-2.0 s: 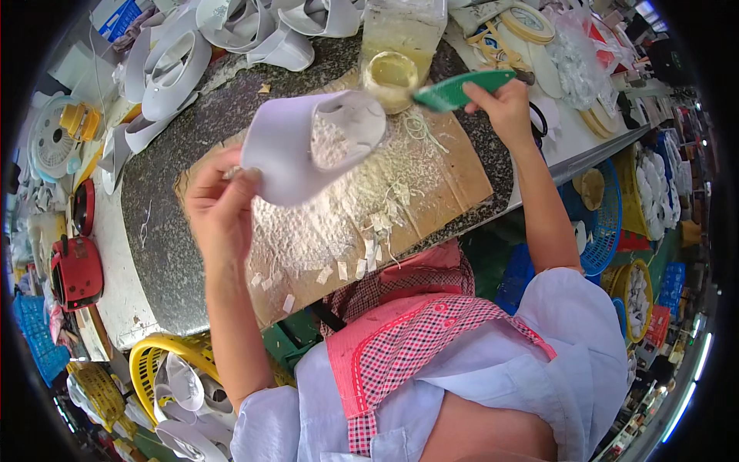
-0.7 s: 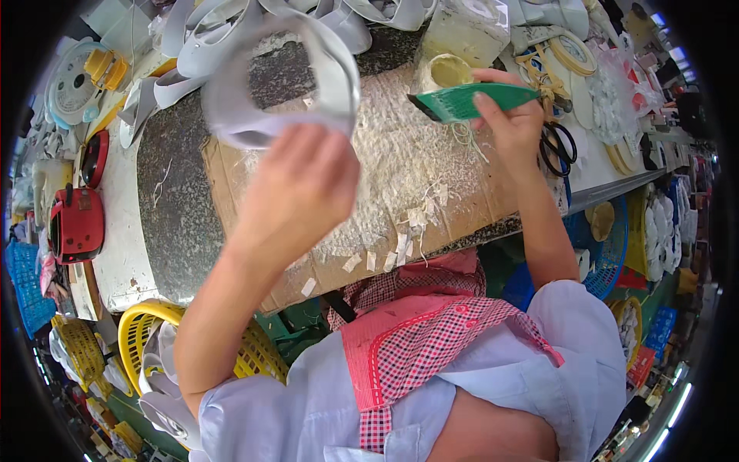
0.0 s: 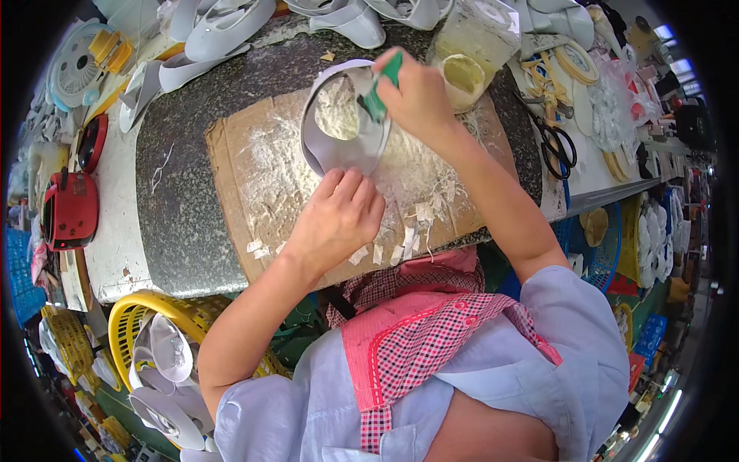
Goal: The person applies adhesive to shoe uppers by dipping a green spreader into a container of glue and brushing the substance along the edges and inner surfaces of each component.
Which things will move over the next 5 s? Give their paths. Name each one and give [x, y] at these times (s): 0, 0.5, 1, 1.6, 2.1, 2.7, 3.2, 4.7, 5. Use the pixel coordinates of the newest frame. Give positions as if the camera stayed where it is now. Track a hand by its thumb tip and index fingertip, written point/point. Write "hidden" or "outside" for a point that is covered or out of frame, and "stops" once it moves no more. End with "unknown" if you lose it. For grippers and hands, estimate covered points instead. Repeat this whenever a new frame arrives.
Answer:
green glue spreader: [382, 88] [332, 100] [338, 155] [410, 118] [419, 142] [423, 131] [442, 114] [439, 133] [441, 125]
white shoe upper: [344, 121] [326, 138] [331, 137] [330, 135] [88, 191] [137, 389] [141, 383] stops
left hand: [359, 215]/[361, 206] [314, 208]/[321, 184] [315, 211]/[319, 187] [308, 199]/[310, 185] [54, 282]/[51, 266] [139, 381]/[121, 384] [390, 182]/[380, 146] [280, 10]/outside [278, 15]/outside
right hand: [381, 80]/[380, 72] [333, 103]/[325, 89] [350, 153]/[336, 160] [417, 122]/[413, 110] [433, 133]/[428, 133] [438, 124]/[433, 125] [459, 111]/[455, 109] [452, 127]/[445, 129] [455, 119]/[449, 120]

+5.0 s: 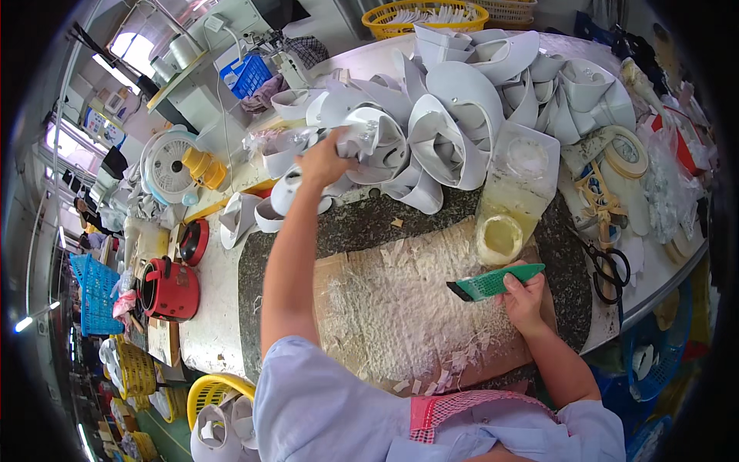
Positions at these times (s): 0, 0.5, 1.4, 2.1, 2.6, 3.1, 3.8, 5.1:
green glue spreader: [494, 282] [486, 287] [487, 286] [492, 290] [493, 290] [506, 276] [540, 224] [522, 239]
white shoe upper: hidden hidden [373, 256] [373, 256] [373, 256] [369, 245] [345, 287] [398, 315]
nested bunch of white shoe uppers: [372, 144] [370, 173] [392, 73] [329, 112] [391, 132] stops
white shoe upper: hidden hidden hidden hidden [270, 169] [257, 201] stops
left hand: [353, 166]/[340, 130] [367, 174]/[378, 120] [385, 127]/[381, 105] [313, 155]/[305, 145] [257, 201]/[260, 200] [399, 273]/[378, 262] [323, 354]/[339, 338] [389, 356]/[393, 346]
right hand: [507, 275]/[502, 276] [495, 281]/[491, 283] [493, 282]/[491, 285] [500, 281]/[497, 282] [502, 282]/[498, 283] [520, 269]/[514, 266] [542, 216]/[539, 206] [524, 236]/[522, 233]

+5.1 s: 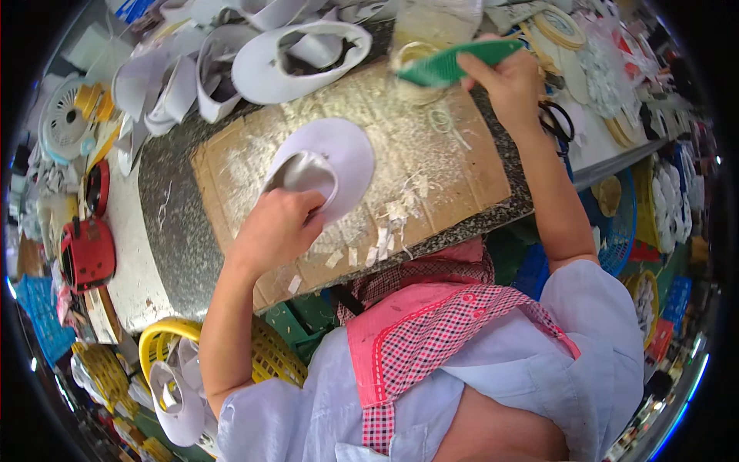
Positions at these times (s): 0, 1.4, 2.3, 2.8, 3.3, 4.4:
green glue spreader: [456, 64] [415, 169] [418, 115] [412, 200] [371, 244] [346, 215]
white shoe upper: [318, 171] [296, 156] [344, 190] [335, 176] [303, 215] [302, 203]
left hand: [316, 221]/[319, 209] [211, 156]/[295, 130] [253, 146]/[327, 128] [222, 151]/[320, 118] [231, 229]/[235, 227] [255, 239]/[252, 219]
right hand: [459, 58]/[456, 58] [417, 179]/[411, 170] [425, 115]/[420, 104] [411, 203]/[407, 194] [383, 244]/[370, 243] [356, 213]/[349, 213]

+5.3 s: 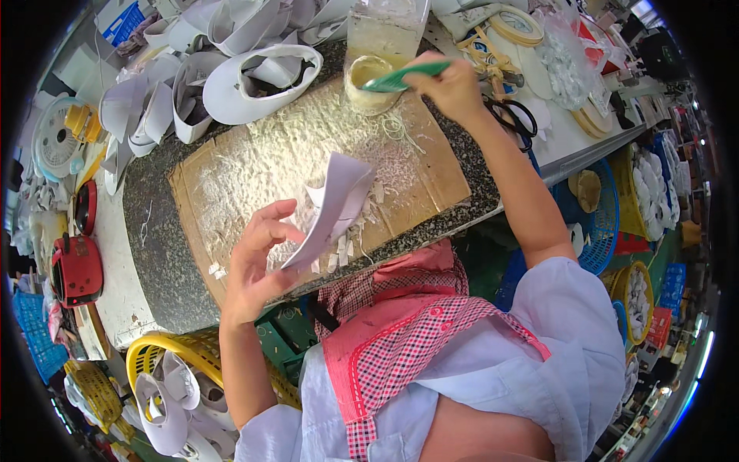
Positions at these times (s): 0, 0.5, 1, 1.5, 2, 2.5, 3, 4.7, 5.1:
green glue spreader: [404, 77] [416, 57] [415, 55] [469, 82] [308, 190] [391, 112] [390, 130] [233, 227] [264, 258]
white shoe upper: [331, 210] [341, 196] [365, 188] [258, 150] [274, 154] [236, 151] [279, 171] [260, 235] [267, 231]
left hand: [289, 280]/[298, 241] [284, 256]/[313, 197] [307, 220]/[312, 199] [194, 170]/[192, 155] [231, 142]/[238, 129] [173, 178]/[180, 149] [342, 248]/[335, 241] [296, 288]/[287, 269] [297, 291]/[289, 278]
right hand: [407, 74]/[407, 74] [419, 49]/[420, 49] [417, 55]/[415, 53] [486, 82]/[482, 78] [319, 184]/[309, 175] [403, 100]/[401, 88] [411, 113]/[403, 104] [243, 225]/[224, 222] [267, 244]/[257, 249]

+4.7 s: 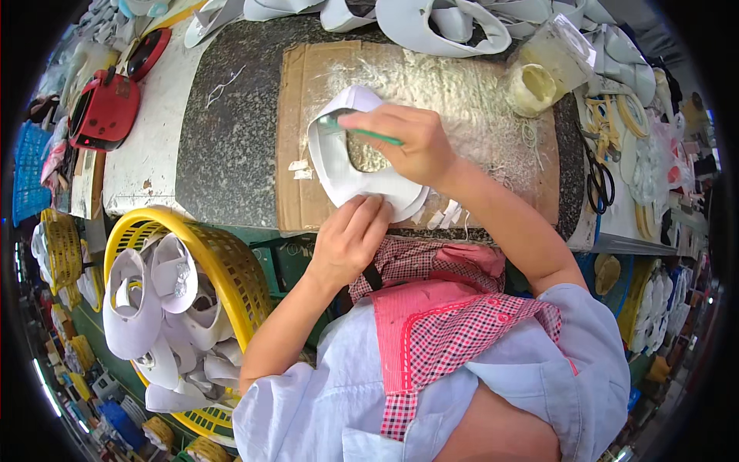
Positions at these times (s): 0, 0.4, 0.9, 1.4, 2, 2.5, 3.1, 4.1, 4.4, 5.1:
green glue spreader: [360, 131] [378, 179] [416, 179] [485, 169] [482, 144] [484, 149] [556, 147] [572, 99] [553, 91] [570, 101]
white shoe upper: [360, 156] [369, 156] [372, 158] [342, 95] [123, 342] [113, 340] stops
white shoe upper: [442, 24] [442, 24] [442, 24] [442, 24] [442, 24] [442, 24] [442, 24] [362, 62] [407, 111] [384, 140]
left hand: [378, 226]/[384, 202] [374, 229]/[379, 213] [379, 232]/[383, 222] [287, 149]/[285, 146] [147, 383]/[140, 390] [120, 379]/[111, 385] [400, 60]/[418, 32] [390, 116]/[381, 102] [340, 180]/[370, 154] [361, 175]/[307, 95]
right hand: [371, 134]/[356, 120] [388, 167]/[377, 166] [428, 178]/[419, 180] [502, 158]/[499, 154] [503, 135]/[495, 138] [506, 139]/[499, 142] [577, 145]/[574, 137] [579, 100]/[578, 90] [563, 80]/[565, 68] [579, 77]/[583, 52]

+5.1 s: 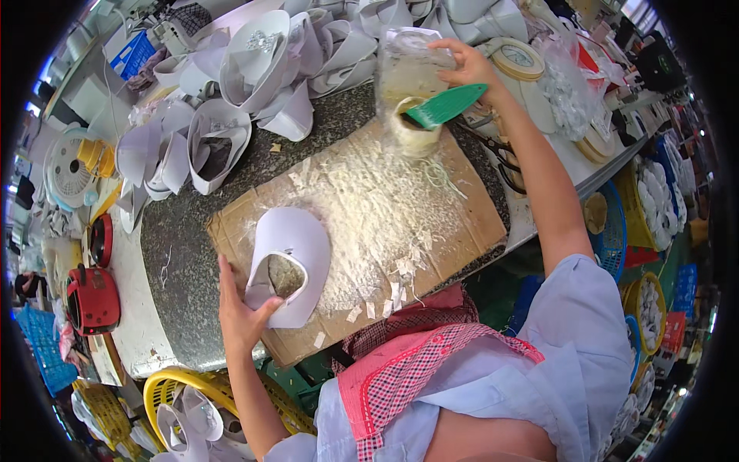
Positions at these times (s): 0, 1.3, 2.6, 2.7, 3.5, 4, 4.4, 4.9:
green glue spreader: [445, 106] [502, 124] [445, 112] [449, 112] [348, 247] [434, 158] [466, 129] [394, 250]
white shoe upper: [288, 266] [238, 175] [281, 201] [221, 200] [277, 230] [279, 218] [285, 215] [327, 221]
left hand: [285, 302]/[219, 257] [264, 257]/[252, 253] [264, 211]/[269, 205] [225, 235]/[222, 220] [211, 242]/[281, 205] [218, 209]/[274, 196] [305, 271]/[313, 244] [212, 223]/[306, 185]
right hand: [439, 75]/[429, 45] [503, 123]/[501, 125] [462, 105]/[466, 108] [446, 109]/[449, 107] [351, 243]/[348, 238] [436, 156]/[432, 148] [484, 118]/[483, 119] [399, 248]/[388, 243]

